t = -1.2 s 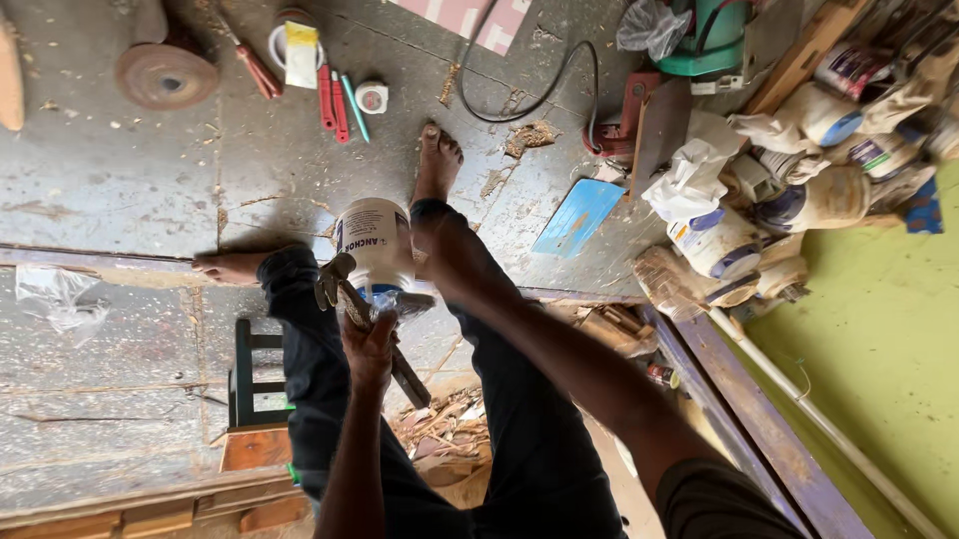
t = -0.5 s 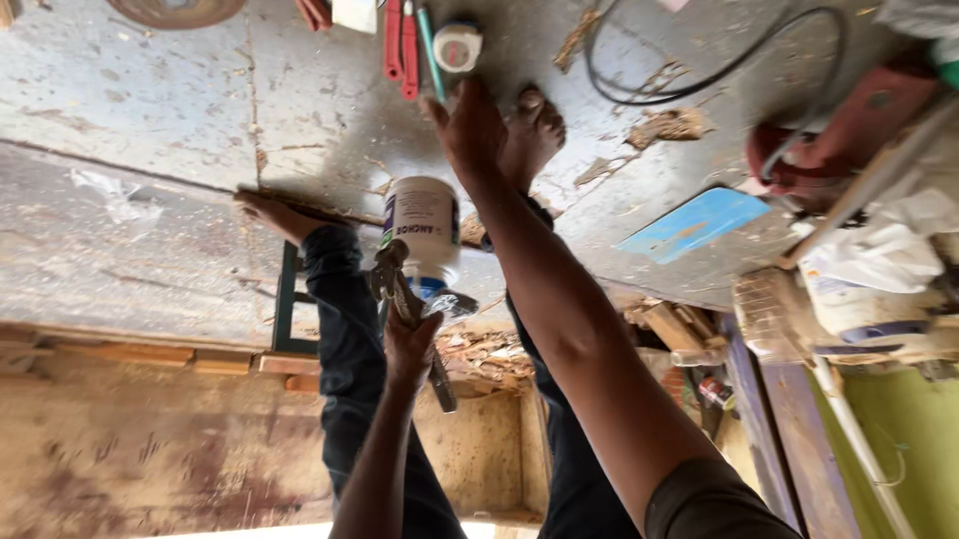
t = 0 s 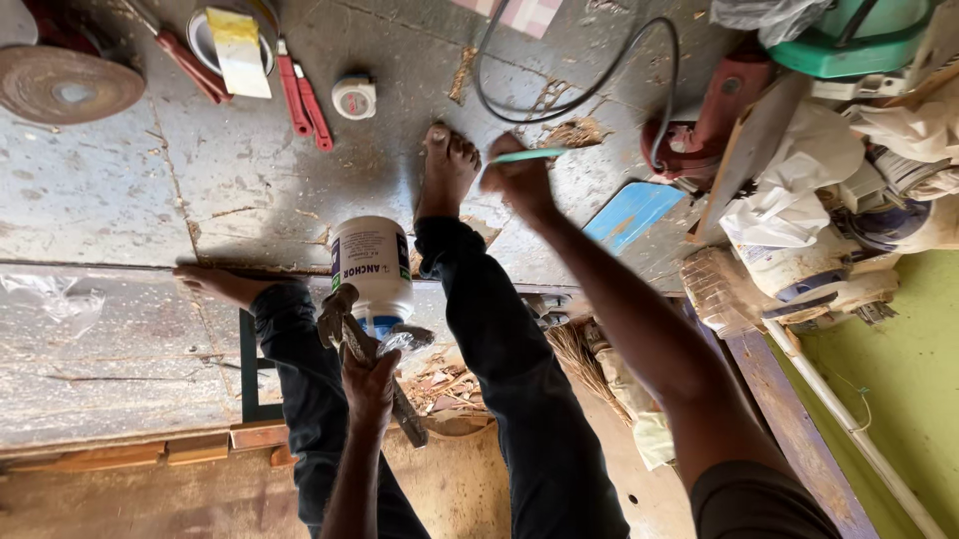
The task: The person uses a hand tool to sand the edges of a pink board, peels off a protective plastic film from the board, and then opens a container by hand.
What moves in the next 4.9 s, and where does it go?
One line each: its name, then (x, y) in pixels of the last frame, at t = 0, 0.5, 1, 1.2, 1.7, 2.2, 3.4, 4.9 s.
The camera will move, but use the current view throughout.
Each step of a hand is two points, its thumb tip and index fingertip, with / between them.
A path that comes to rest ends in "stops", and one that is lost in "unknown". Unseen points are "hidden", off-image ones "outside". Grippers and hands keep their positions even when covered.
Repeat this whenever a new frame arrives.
white glue jar with blue cap: (372, 271) (372, 274) (367, 291) (351, 302) (248, 380) (63, 507) outside outside
claw hammer with wooden handle: (364, 352) (366, 356) (364, 368) (355, 379) (273, 446) outside outside outside
teal pencil: (527, 154) (603, 113) (707, 56) (762, 27) (355, 337) (73, 532) outside outside
dark metal try square: hidden hidden hidden outside (228, 268) outside outside outside
small clear plastic bag of nails: (408, 338) (408, 344) (409, 353) (401, 357) (320, 416) outside outside hidden
left hand: (400, 354)/(386, 349) (396, 356)/(382, 350) (394, 368)/(380, 358) (385, 380)/(370, 369) (297, 442)/(288, 424) outside/(101, 513) outside outside
right hand: (490, 164)/(488, 157) outside unknown

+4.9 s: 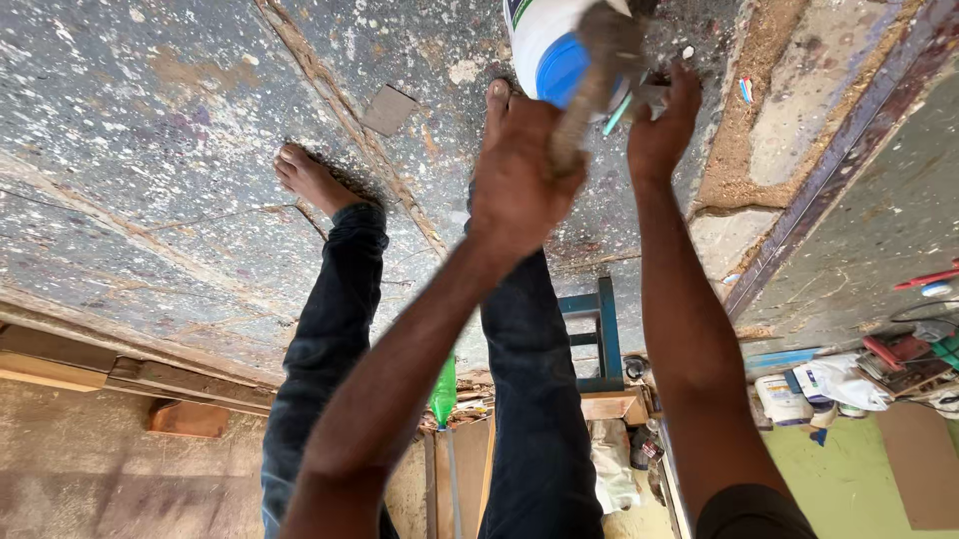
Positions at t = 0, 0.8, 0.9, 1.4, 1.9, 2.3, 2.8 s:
white glue jar with blue cap: (557, 42) (554, 60) (550, 60) (550, 20) (545, 16) (546, 54) (537, 69)
claw hammer with wooden handle: (587, 97) (380, 45) (380, 45) (380, 45) (380, 45) (380, 45) hidden
teal pencil: (619, 112) (559, 112) stops
dark metal try square: (653, 78) outside stops
left hand: (575, 159)/(558, 122) (363, 55)/(308, 22) (332, 74)/(246, 23) (342, 105)/(231, 19) (329, 48)/outside (134, 14)/outside (57, 91)/(26, 42)
right hand: (648, 92)/(671, 61) (540, 61)/(602, 19) (536, 57)/(595, 17) (532, 76)/(577, 31) (542, 23)/outside (534, 55)/(591, 13) (486, 84)/(510, 53)

